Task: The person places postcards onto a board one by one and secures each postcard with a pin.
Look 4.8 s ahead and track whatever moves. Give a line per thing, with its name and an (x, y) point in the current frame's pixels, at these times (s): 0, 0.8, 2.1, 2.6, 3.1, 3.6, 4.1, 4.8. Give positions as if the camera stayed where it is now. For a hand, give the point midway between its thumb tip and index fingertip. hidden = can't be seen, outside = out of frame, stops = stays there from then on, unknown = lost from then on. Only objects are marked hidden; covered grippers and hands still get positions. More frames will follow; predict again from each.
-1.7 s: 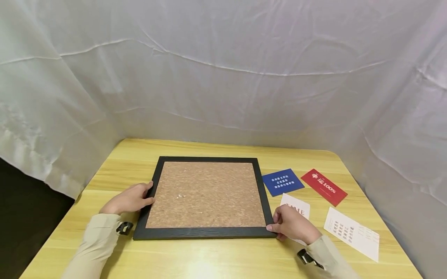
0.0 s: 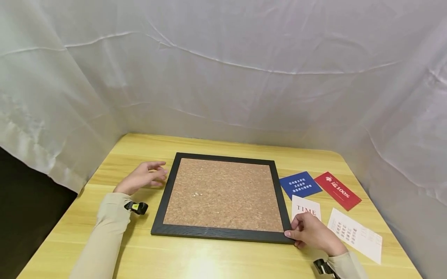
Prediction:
left hand: (168, 169) (174, 180) stops
right hand: (289, 233) (290, 234) (289, 234) (289, 234) (289, 233) (290, 228) (312, 197) (324, 183)

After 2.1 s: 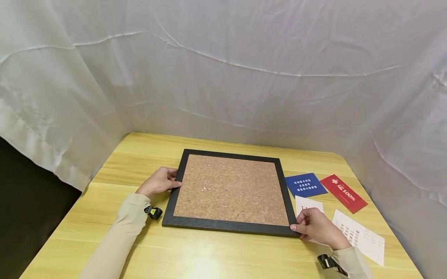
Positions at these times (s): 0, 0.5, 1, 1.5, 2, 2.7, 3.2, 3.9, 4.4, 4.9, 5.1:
right hand: (295, 228) (295, 228) (295, 228) (296, 222) (317, 193) (328, 180) (322, 184) (315, 191) (317, 193) (326, 190) (330, 189)

